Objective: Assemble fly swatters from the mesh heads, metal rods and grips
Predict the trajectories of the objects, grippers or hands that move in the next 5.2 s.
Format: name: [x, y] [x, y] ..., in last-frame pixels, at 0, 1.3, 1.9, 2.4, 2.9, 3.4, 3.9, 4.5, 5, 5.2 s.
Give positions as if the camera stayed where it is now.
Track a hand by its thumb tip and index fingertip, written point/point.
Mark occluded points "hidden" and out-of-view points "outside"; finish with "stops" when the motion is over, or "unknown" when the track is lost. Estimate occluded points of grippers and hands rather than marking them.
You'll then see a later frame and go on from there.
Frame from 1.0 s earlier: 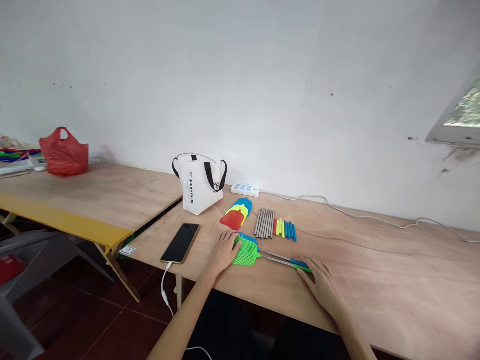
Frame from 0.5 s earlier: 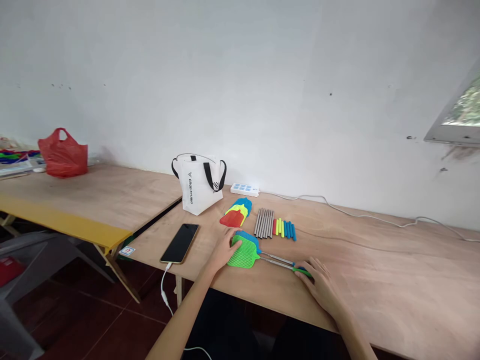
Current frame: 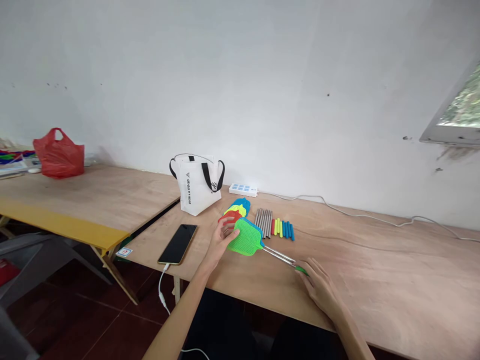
green and blue fly swatters: [264, 248] [318, 231] [322, 235] stops
red mesh swatter head: [231, 216] [231, 216] [231, 216] [234, 219] [233, 218] [235, 228] [236, 253] [231, 250] [234, 246] [233, 246]
yellow mesh swatter head: hidden hidden hidden hidden hidden [238, 224] [243, 252] [238, 250] stops
red grip: [272, 227] [272, 227] [272, 227] [272, 227] [272, 227] [273, 232] [272, 259] [274, 263] stops
yellow grip: [275, 227] [275, 227] [275, 227] [275, 227] [275, 227] [276, 231] [275, 253] stops
left hand: [238, 230]/[234, 221] [244, 244]/[247, 248] [244, 245]/[247, 249] [243, 228]/[228, 212] [239, 225]/[228, 210] [235, 241]/[232, 218] [236, 267]/[242, 244] [231, 260]/[239, 242] [239, 254]/[241, 238] [240, 255]/[240, 237]
right hand: [299, 271]/[292, 269] [331, 250]/[330, 244] [297, 243]/[293, 239] [291, 241]/[288, 232] [283, 240]/[277, 231] [276, 249]/[270, 241] [277, 269]/[271, 261] [285, 270]/[273, 261] [287, 270]/[274, 260] [289, 271]/[276, 261]

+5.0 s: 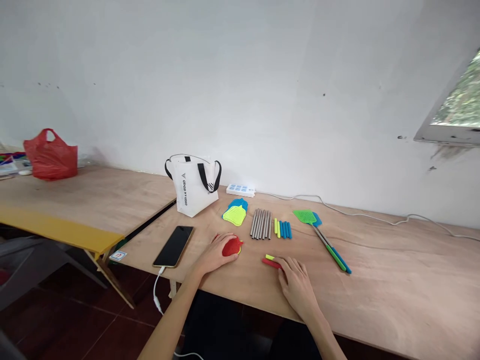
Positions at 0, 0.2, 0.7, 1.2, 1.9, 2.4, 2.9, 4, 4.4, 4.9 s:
red mesh swatter head: [231, 247] [230, 247] [223, 248] [221, 244] [222, 245] [222, 245] [222, 245] [223, 243] [216, 242] [216, 242]
yellow mesh swatter head: [237, 251] [237, 251] [229, 250] hidden hidden hidden hidden hidden [207, 252] [207, 252]
red grip: [273, 263] [273, 263] [284, 262] [293, 259] [299, 260] stops
yellow grip: [271, 257] [270, 257] [283, 258] [290, 259] [305, 260] stops
metal rod: hidden hidden hidden hidden [265, 241] [283, 277] [257, 254] [253, 250] [265, 267] [263, 267]
metal rod: hidden hidden hidden hidden [271, 239] [291, 274] [261, 252] [257, 248] [266, 263] [268, 264]
left hand: [236, 255]/[238, 239] [237, 257]/[237, 238] [226, 256]/[231, 240] [228, 250]/[231, 237] [229, 250]/[231, 237] [229, 250]/[231, 239] [229, 249]/[231, 238] [231, 247]/[233, 236] [264, 268]/[267, 260] [262, 269]/[266, 265]
right hand: [284, 271]/[272, 261] [287, 271]/[273, 262] [293, 266]/[285, 259] [295, 260]/[288, 254] [274, 268]/[266, 263] [318, 305]/[311, 304] [288, 261]/[278, 256] [281, 256]/[271, 254] [281, 268]/[273, 268] [304, 262]/[303, 258]

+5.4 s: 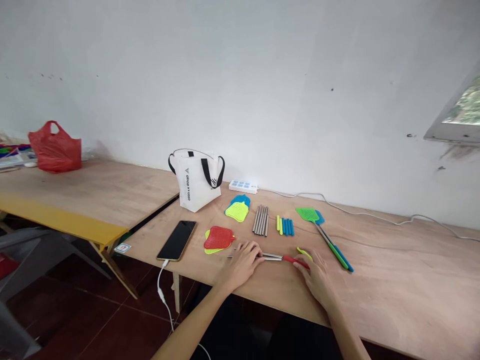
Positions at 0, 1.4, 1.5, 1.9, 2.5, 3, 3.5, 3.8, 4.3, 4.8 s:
red grip: [294, 261] [279, 268] stops
yellow grip: [305, 253] [305, 253] [305, 253] [309, 255] [292, 258] [293, 259] [280, 263] [276, 262] stops
metal rod: [267, 259] [254, 263] [254, 263] [258, 264] [257, 263] [257, 263] [257, 263] [257, 263] [250, 264] [252, 265]
metal rod: [269, 255] [265, 258] [265, 258] [266, 261] [265, 256] [265, 257] [249, 257] [248, 256] [255, 259] [246, 261]
left hand: [264, 259]/[262, 260] [269, 263]/[265, 262] [267, 261]/[263, 258] [267, 261]/[258, 261] [263, 257]/[260, 259] [263, 258]/[261, 259] [267, 261]/[266, 263] [266, 261]/[266, 260] [264, 256]/[264, 259] [219, 234]/[215, 225]
right hand: [297, 262]/[294, 260] [283, 268]/[275, 266] [284, 266]/[277, 262] [314, 260]/[312, 253] [303, 262]/[298, 261] [305, 264]/[297, 258] [292, 265]/[285, 266] [287, 264]/[281, 264] [279, 271]/[277, 269] [280, 269]/[274, 266]

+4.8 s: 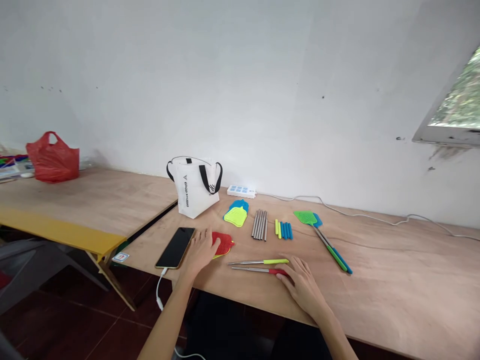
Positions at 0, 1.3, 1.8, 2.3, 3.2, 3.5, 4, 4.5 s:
red mesh swatter head: [221, 243] [243, 235] [242, 238] [243, 237] [241, 237] [239, 239] [246, 252] [252, 257]
red grip: [280, 272] [306, 285] [314, 293] [314, 293] [315, 292] [316, 293] [320, 296] [324, 295]
metal rod: [250, 269] [270, 255] [274, 255] [273, 255] [271, 256] [266, 258] [271, 268] [279, 272]
left hand: [218, 239]/[214, 231] [243, 233]/[244, 227] [242, 235]/[244, 228] [242, 234]/[244, 227] [240, 234]/[241, 225] [239, 236]/[241, 228] [250, 250]/[247, 248] [259, 251]/[253, 254]

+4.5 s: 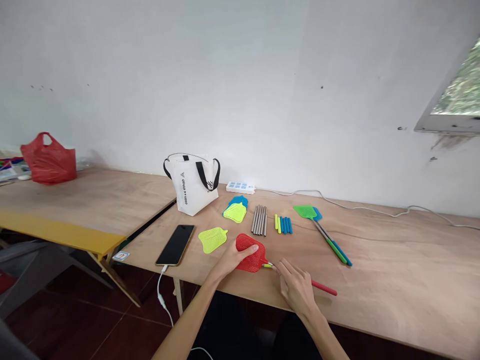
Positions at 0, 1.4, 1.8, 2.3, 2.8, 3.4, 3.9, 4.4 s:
red mesh swatter head: [250, 253] [222, 253] stops
yellow mesh swatter head: [212, 239] [210, 237] [207, 232] [224, 232] [232, 238] [229, 237] [242, 248] [248, 251]
red grip: [323, 288] [284, 249] stops
yellow grip: [268, 265] [276, 269] [283, 267] hidden hidden [307, 269] [311, 277] [318, 280]
metal rod: [276, 268] [255, 250] stops
metal rod: hidden [252, 263] [253, 262] [266, 245] [266, 246] [263, 248] [269, 260] [273, 262]
left hand: [258, 247]/[252, 250] [210, 243]/[210, 231] [205, 230]/[203, 215] [227, 222]/[225, 222] [236, 227]/[233, 223] [235, 227]/[232, 225] [251, 238]/[245, 239] [257, 242]/[249, 241]
right hand: [279, 267]/[275, 274] [273, 267]/[270, 270] [275, 265]/[273, 270] [282, 258]/[276, 250] [281, 258]/[275, 251] [281, 259]/[273, 249] [273, 266]/[269, 258] [273, 261]/[269, 266]

